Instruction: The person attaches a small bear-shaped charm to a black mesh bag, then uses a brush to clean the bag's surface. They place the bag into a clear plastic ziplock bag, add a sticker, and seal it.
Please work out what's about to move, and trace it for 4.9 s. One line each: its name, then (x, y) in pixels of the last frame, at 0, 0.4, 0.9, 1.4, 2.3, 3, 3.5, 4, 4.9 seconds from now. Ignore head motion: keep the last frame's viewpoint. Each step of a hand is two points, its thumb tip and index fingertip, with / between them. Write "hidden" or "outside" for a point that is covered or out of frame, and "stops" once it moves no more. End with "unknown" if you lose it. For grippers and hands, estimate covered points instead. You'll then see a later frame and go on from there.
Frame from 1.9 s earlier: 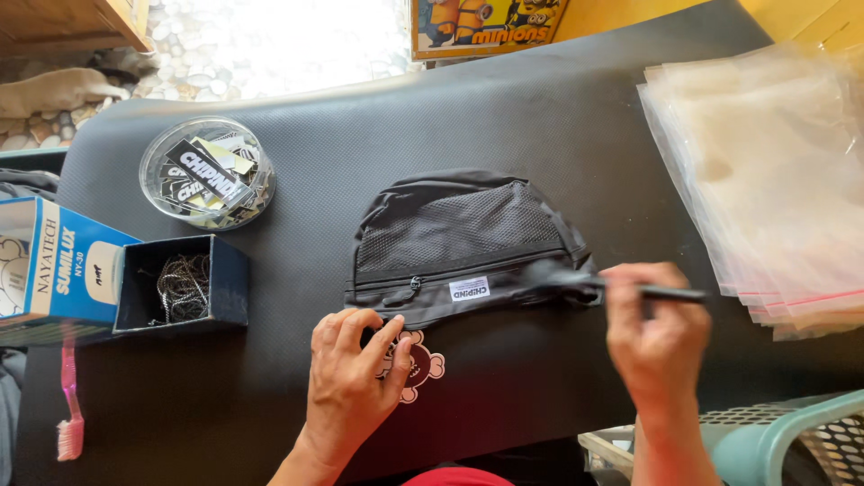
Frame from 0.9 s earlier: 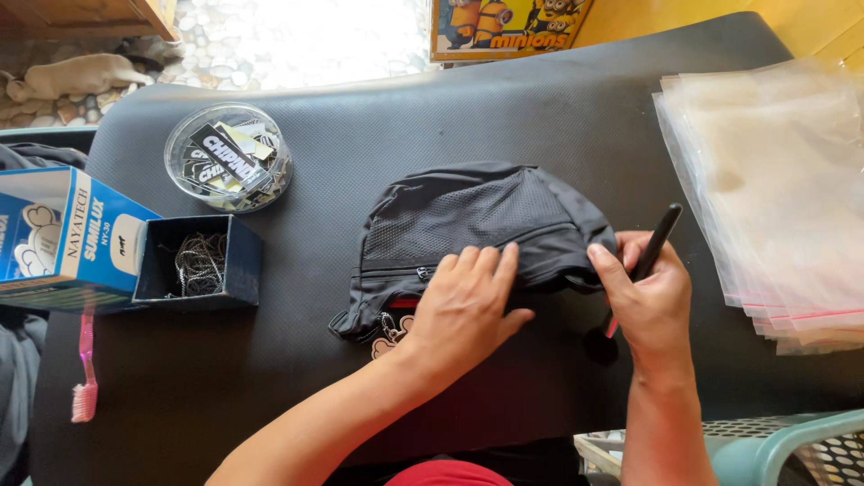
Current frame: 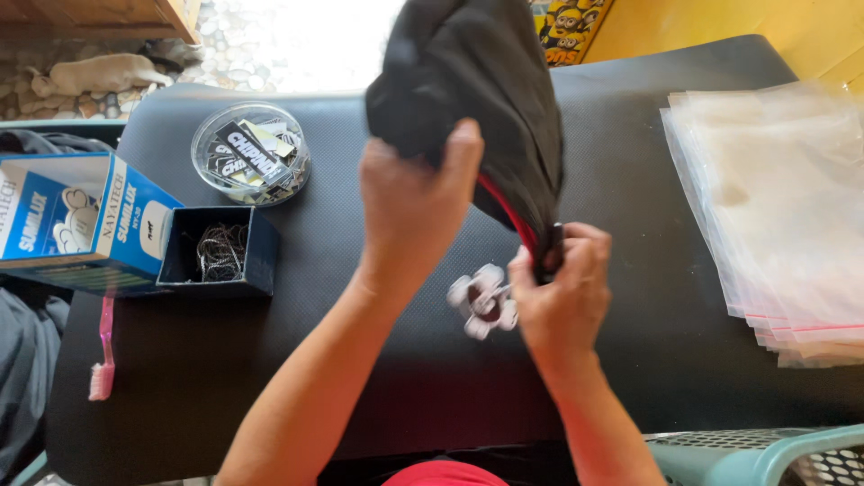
black mesh bag with bear charm: (470, 101) (476, 222) (481, 244) stops
black makeup brush: (556, 250) (594, 294) (646, 284) (487, 266) (435, 286) (438, 211) (548, 201) (593, 234) (567, 287)
left hand: (476, 118)/(455, 133) (364, 243)/(374, 258) (381, 292)/(358, 289) (392, 302)/(391, 295) (393, 304)/(393, 297) (388, 306)/(393, 297) (390, 307)/(395, 295) (391, 308)/(394, 297) (431, 259)/(426, 237)
right hand: (527, 250)/(553, 265) (550, 284)/(565, 278) (652, 242)/(656, 255) (493, 257)/(484, 265) (439, 290)/(429, 287) (442, 207)/(435, 208) (537, 190)/(542, 193) (604, 220)/(599, 227) (553, 314)/(560, 287)

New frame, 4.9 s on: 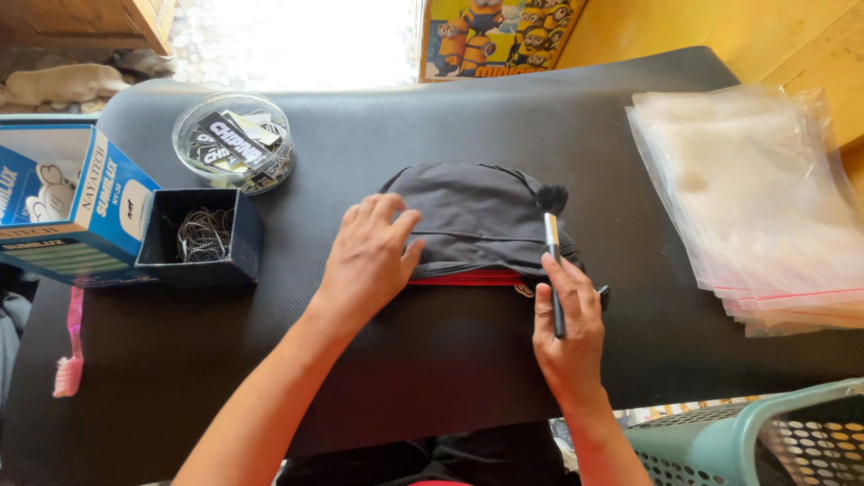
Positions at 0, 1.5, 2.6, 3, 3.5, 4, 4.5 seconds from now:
black makeup brush: (553, 261) (590, 226) (617, 188) (577, 195) (512, 176) (442, 201) (459, 185)
left hand: (420, 243)/(415, 220) (428, 209)/(412, 213) (420, 206)/(407, 193) (421, 207)/(405, 195) (379, 158)/(378, 171) (339, 140)/(368, 163) (340, 139)/(369, 165)
right hand: (541, 289)/(547, 261) (598, 221)/(590, 220) (616, 171)/(622, 192) (573, 191)/(568, 194) (506, 179)/(511, 172) (442, 193)/(436, 197) (463, 184)/(457, 178)

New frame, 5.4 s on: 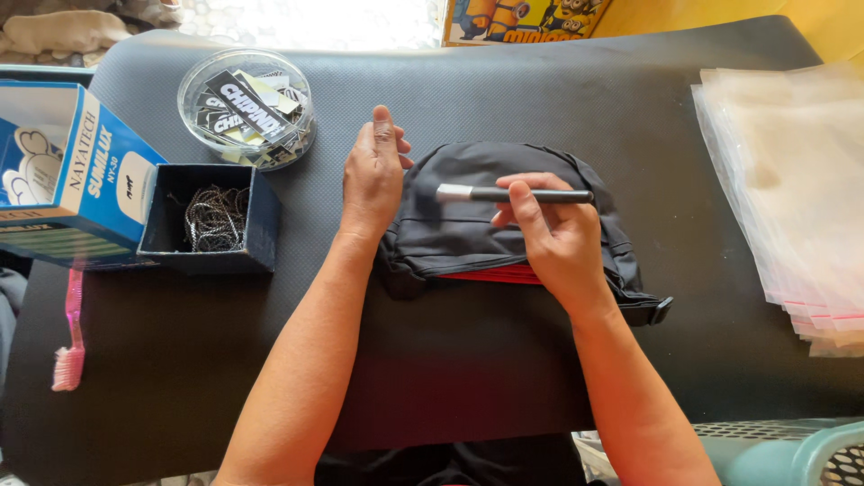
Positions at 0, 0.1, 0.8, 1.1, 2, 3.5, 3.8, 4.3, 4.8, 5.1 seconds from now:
black mesh bag with bear charm: (502, 216) (502, 216) (502, 216) (502, 216) (502, 216) (578, 185) (526, 157) (478, 224) (481, 218) (485, 221)
black makeup brush: (499, 194) (486, 225) (480, 233) (487, 224) (763, 262) (687, 144) (764, 152) (665, 261) (553, 236) (471, 219)
left hand: (377, 112)/(403, 142) (373, 112)/(403, 140) (347, 108)/(386, 127) (389, 106)/(401, 128) (418, 302)/(408, 253) (614, 47)/(597, 101) (474, 115)/(455, 165) (376, 217)/(386, 215) (389, 222)/(391, 195) (384, 233)/(383, 187)
right hand: (518, 187)/(499, 186) (504, 203)/(484, 209) (491, 217)/(479, 228) (491, 219)/(480, 220) (797, 229)/(760, 241) (579, 113)/(658, 120) (684, 78)/(689, 114) (657, 197)/(638, 229) (554, 245)/(540, 256) (489, 214)/(470, 216)

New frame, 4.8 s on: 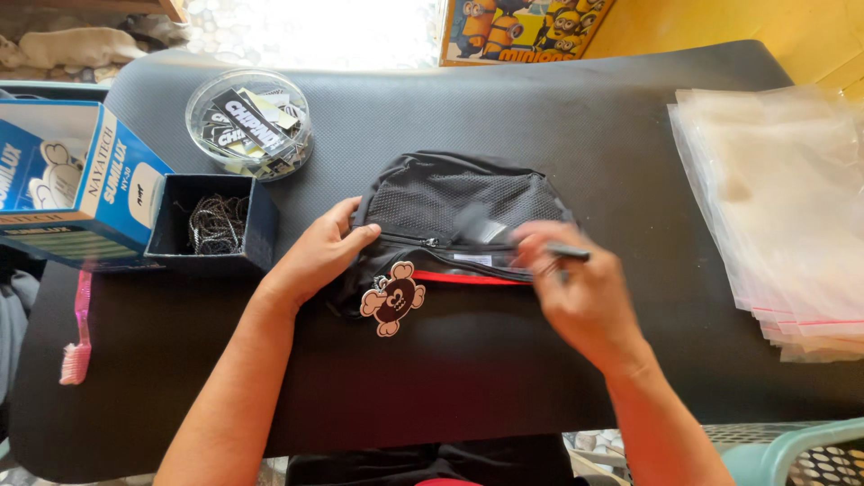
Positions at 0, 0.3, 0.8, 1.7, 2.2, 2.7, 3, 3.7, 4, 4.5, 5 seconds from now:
black makeup brush: (527, 239) (452, 223) (455, 178) (669, 205) (550, 190) (430, 213) (450, 196) (629, 186) (462, 194) (286, 218) (292, 239)
left hand: (379, 227)/(382, 203) (375, 237)/(375, 194) (340, 188)/(378, 195) (374, 227)/(378, 198) (376, 226)/(381, 195) (344, 181)/(386, 194) (329, 191)/(375, 202) (360, 200)/(383, 196) (382, 220)/(379, 195) (315, 223)/(338, 170) (371, 237)/(371, 213)
right hand: (527, 247)/(515, 258) (467, 218)/(451, 221) (453, 186)/(447, 174) (681, 183)/(677, 203) (552, 186)/(550, 182) (445, 203)/(429, 202) (461, 189)/(448, 186) (633, 199)/(628, 178) (459, 221)/(446, 200) (279, 247)/(278, 223) (330, 273)/(330, 224)

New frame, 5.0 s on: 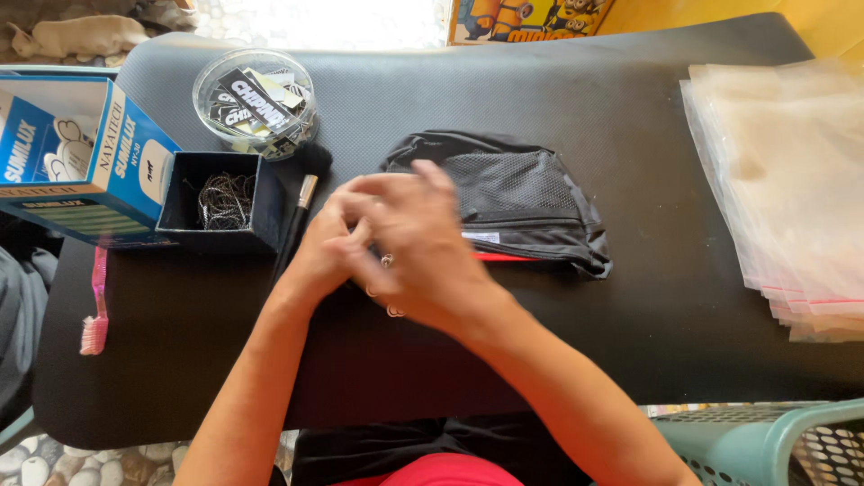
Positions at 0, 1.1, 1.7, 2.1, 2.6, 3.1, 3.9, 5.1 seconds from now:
clear plastic ziplock bag: (786, 184) (786, 184) (786, 184) (786, 184) (786, 184) (822, 178) (844, 151) (461, 167)
left hand: (378, 216)/(378, 192) (398, 302)/(401, 268) (408, 302)/(404, 267) (437, 312)/(425, 273) (396, 294)/(382, 251) (391, 287)/(373, 237) (388, 240)/(368, 203) (392, 252)/(401, 194)
right hand: (337, 247)/(337, 198) (582, 264)/(607, 243) (581, 266)/(604, 245) (648, 255)/(653, 243) (766, 265)/(791, 253) (781, 268)/(782, 261) outside (496, 263)/(503, 213)

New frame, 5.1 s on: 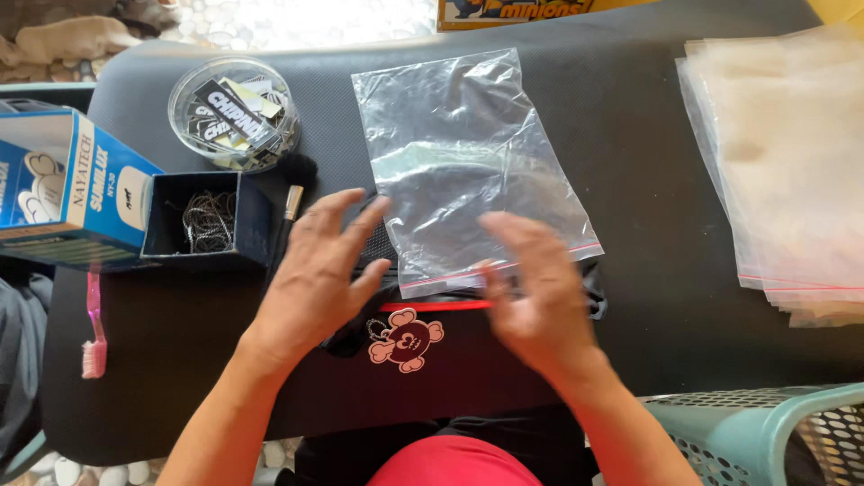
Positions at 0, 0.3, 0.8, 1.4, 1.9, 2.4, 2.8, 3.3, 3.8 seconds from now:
black mesh bag with bear charm: (466, 243) (471, 250) (511, 286) (570, 301) (582, 320) (575, 328) (570, 327) (568, 341) (569, 361)
left hand: (380, 263)/(383, 206) (402, 265)/(428, 248) (376, 212)/(384, 206) (348, 277)/(377, 241) (459, 394)/(492, 378) (480, 394)/(474, 378) (503, 369)/(502, 347) (477, 369)/(491, 347) (456, 370)/(428, 355)
right hand: (481, 274)/(485, 223) (597, 275)/(618, 254) (634, 305)/(636, 281) (701, 346)/(689, 296) (721, 381)/(703, 322) (716, 388)/(700, 328) (701, 391)/(688, 332) (675, 381)/(658, 341) (685, 410)/(663, 362)

